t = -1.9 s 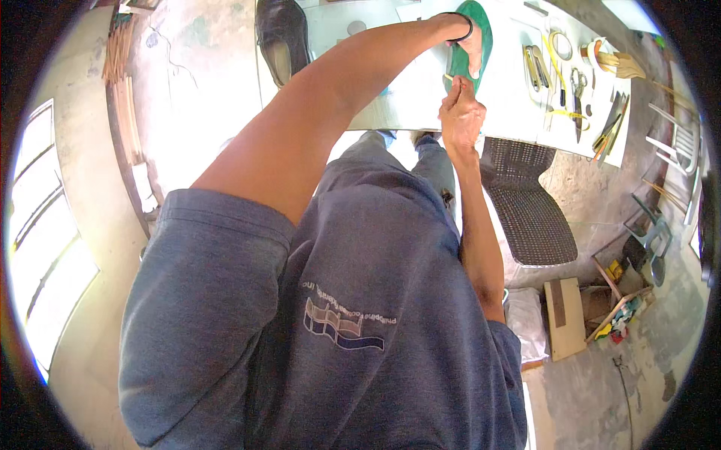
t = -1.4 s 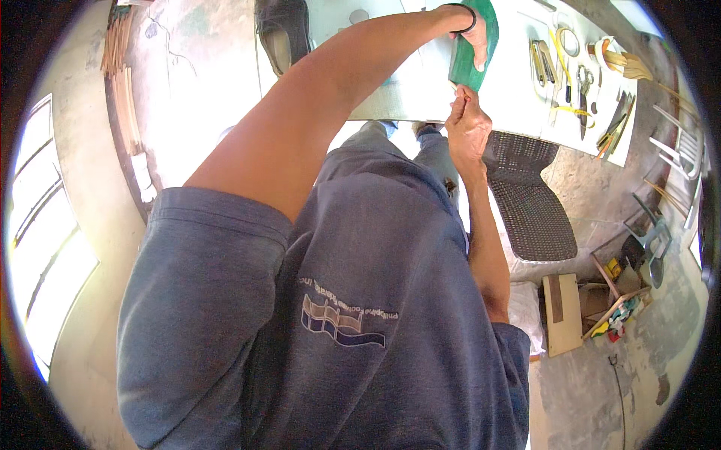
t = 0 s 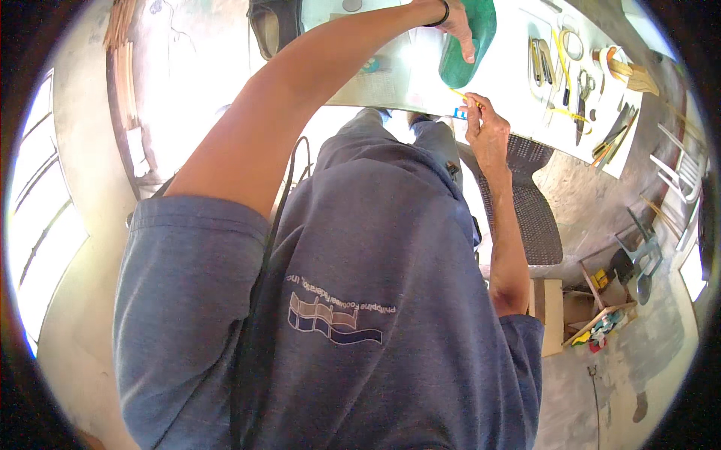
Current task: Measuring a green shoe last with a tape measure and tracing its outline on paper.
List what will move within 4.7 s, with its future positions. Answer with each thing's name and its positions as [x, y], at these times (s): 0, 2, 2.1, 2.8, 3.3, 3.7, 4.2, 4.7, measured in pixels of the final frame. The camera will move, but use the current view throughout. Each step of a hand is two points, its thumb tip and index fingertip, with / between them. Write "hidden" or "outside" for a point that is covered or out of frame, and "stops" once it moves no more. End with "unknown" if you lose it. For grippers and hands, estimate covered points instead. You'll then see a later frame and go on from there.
green shoe last: [473, 36] [465, 38] [465, 39] [465, 37] [463, 35] [468, 34] [468, 24] [464, 22]
yellow pencil: [463, 97] [489, 74] [490, 73] [474, 93] [480, 87] [502, 83] [451, 56] [446, 61]
left hand: [463, 60]/[451, 29] [457, 79]/[430, 49] [458, 77]/[427, 45] [455, 73]/[406, 44] [455, 71]/[408, 44] [459, 79]/[409, 64] [465, 78]/[427, 87] [466, 79]/[428, 88]
right hand: [470, 104]/[470, 96] [495, 72]/[493, 71] [496, 73]/[494, 71] [479, 95]/[476, 90] [484, 89]/[481, 86] [507, 84]/[506, 76] [454, 51]/[452, 46] [450, 62]/[448, 57]

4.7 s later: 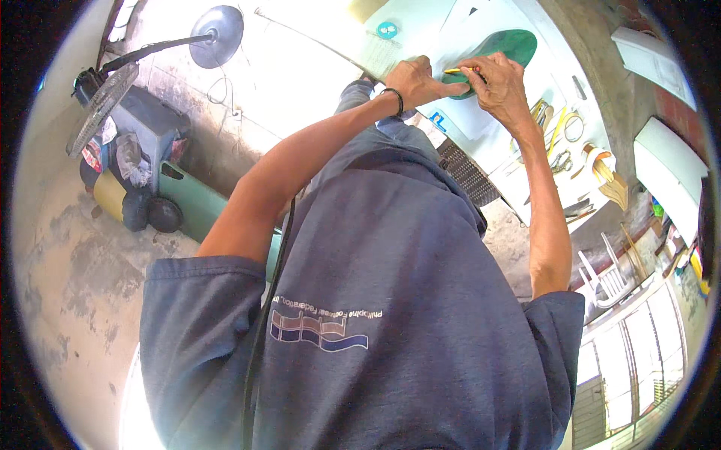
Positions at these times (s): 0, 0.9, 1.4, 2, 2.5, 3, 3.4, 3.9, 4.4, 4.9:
green shoe last: [498, 52] [482, 68] [484, 66] [488, 65] [491, 65] [491, 64] [492, 63] [504, 57] stops
yellow pencil: [460, 70] [487, 50] [502, 34] [514, 30] [525, 31] [533, 33] [544, 33] [540, 39] [535, 36] [541, 41]
left hand: [465, 94]/[424, 82] [467, 95]/[426, 85] [465, 96]/[425, 86] [464, 96]/[425, 87] [464, 95]/[425, 87] [462, 95]/[423, 87] [465, 97]/[434, 68] [495, 84]/[502, 44] [490, 84]/[500, 43] [488, 84]/[500, 43]
right hand: [463, 72]/[464, 67] [491, 47]/[492, 46] [510, 29]/[508, 28] [524, 26]/[523, 24] [534, 27]/[534, 26] [542, 31]/[541, 29] [554, 35]/[550, 33] [553, 43]/[550, 40] [549, 40]/[545, 38] [552, 44]/[548, 43]

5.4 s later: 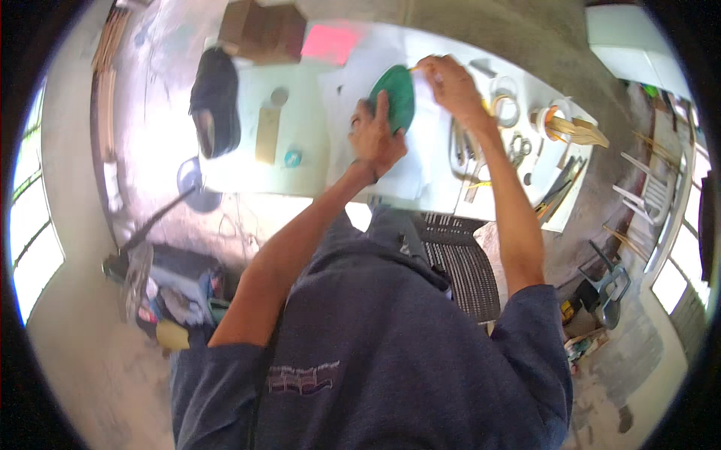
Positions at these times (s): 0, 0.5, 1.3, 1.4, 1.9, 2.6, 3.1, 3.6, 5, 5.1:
green shoe last: [393, 102] [375, 118] [392, 103] [392, 105] [395, 103] [394, 105] [388, 123] stops
yellow pencil: [416, 70] [417, 77] [419, 89] [417, 91] [420, 111] [412, 136] [446, 163] stops
left hand: [399, 135]/[382, 93] [381, 134]/[365, 95] [399, 133]/[379, 91] [398, 133]/[379, 91] [401, 133]/[382, 90] [402, 130]/[382, 90] [379, 288]/[389, 272] [305, 220]/[313, 213] [256, 163]/[255, 165] [253, 162]/[256, 164]
right hand: [425, 69]/[424, 67] [405, 91]/[407, 86] [421, 94]/[422, 92] [420, 98]/[421, 96] [422, 120]/[424, 117] [420, 149]/[420, 141] [431, 187]/[436, 172] [412, 186]/[415, 177] [478, 193]/[479, 202] [477, 195]/[478, 204]

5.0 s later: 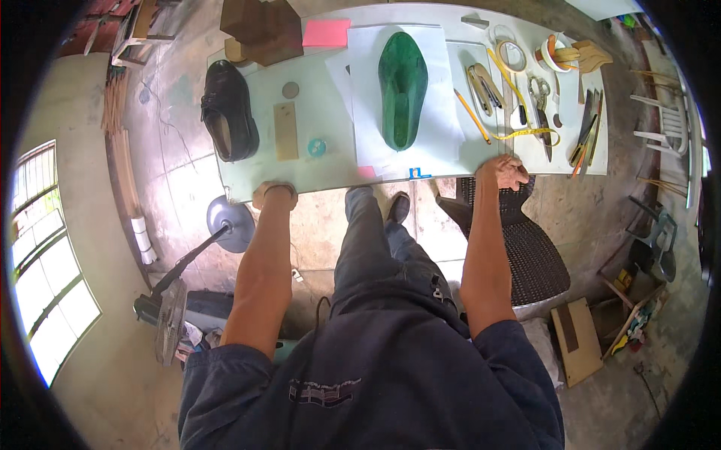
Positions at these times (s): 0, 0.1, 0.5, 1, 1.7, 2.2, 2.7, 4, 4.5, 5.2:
green shoe last: [402, 90] [402, 90] [402, 90] [402, 90] [402, 90] [402, 90] [402, 90] [402, 90] [405, 86] [304, 103]
left hand: [281, 176]/[281, 179] [278, 175]/[281, 178] [274, 178]/[274, 178] [270, 180]/[272, 176] [269, 184]/[271, 183] [266, 187]/[267, 183] [269, 181]/[271, 179] [271, 184]/[278, 182] [267, 191]/[281, 198] [266, 138]/[299, 126]
right hand: [514, 156]/[517, 167] [514, 160]/[517, 169] [521, 162]/[524, 174] [518, 162]/[526, 172] [513, 158]/[520, 171] [517, 158]/[518, 168] [519, 158]/[523, 170] [513, 154]/[525, 166] [390, 103]/[440, 92] [313, 151]/[341, 96]

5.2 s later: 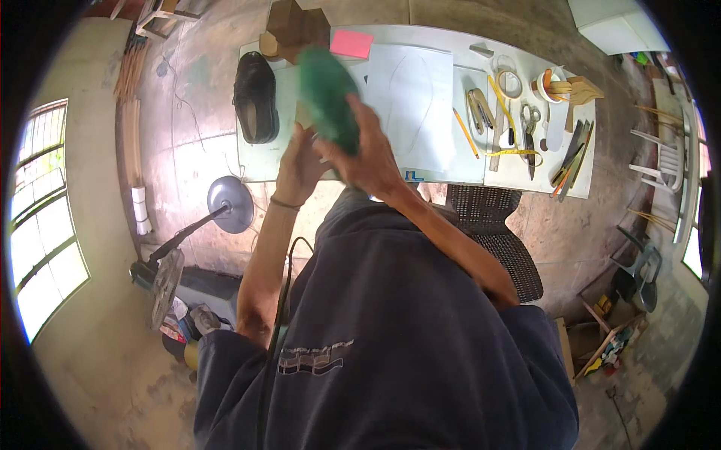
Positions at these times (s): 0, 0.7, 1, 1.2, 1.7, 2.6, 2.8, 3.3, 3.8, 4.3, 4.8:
green shoe last: [331, 103] [325, 154] [329, 150] [330, 148] [336, 145] [319, 155] [318, 155] [316, 160] [316, 163] [313, 165] [311, 168]
left hand: [293, 127]/[321, 121] [307, 143]/[341, 144] [315, 138]/[342, 137] [316, 136]/[343, 133] [321, 134]/[348, 134] [302, 146]/[333, 146] [300, 145]/[332, 145] [296, 150]/[327, 151] [298, 153]/[328, 154] [296, 156]/[326, 157] [292, 158]/[324, 160]
right hand: [332, 144]/[361, 102] [444, 178]/[434, 163] [416, 255]/[412, 247] [423, 394]/[401, 370] [435, 414]/[388, 379] [417, 201]/[420, 185] [399, 189]/[409, 160] [391, 187]/[403, 158] [400, 182]/[408, 161] [424, 118]/[436, 93] [408, 110]/[410, 84]

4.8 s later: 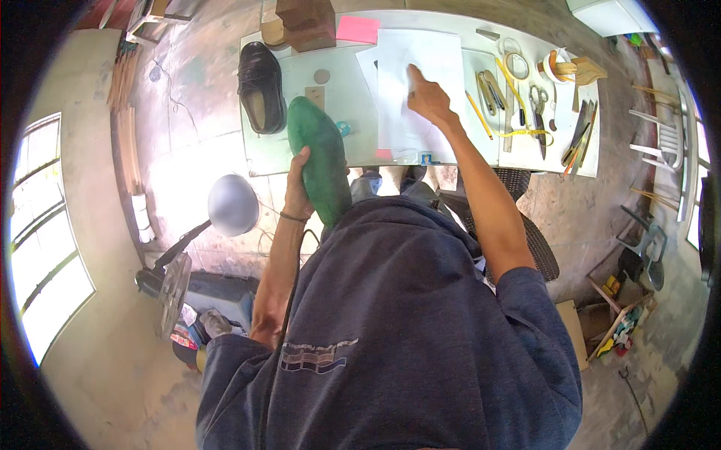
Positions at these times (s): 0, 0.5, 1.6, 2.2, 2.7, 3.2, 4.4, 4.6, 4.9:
green shoe last: [320, 160] [325, 145] [365, 116] [416, 106] [424, 83] [425, 86] [427, 81] stops
left hand: [304, 148]/[336, 148] [311, 132]/[341, 132] [365, 117]/[375, 116] [397, 106]/[401, 111] [408, 112]/[407, 94] [416, 118]/[415, 99] [422, 106]/[415, 86] stops
right hand: [415, 95]/[415, 68] [363, 131]/[372, 107] [355, 181]/[398, 121] [408, 128]/[425, 122] [408, 100]/[439, 102] [412, 101]/[433, 112] [417, 92]/[436, 92] stops

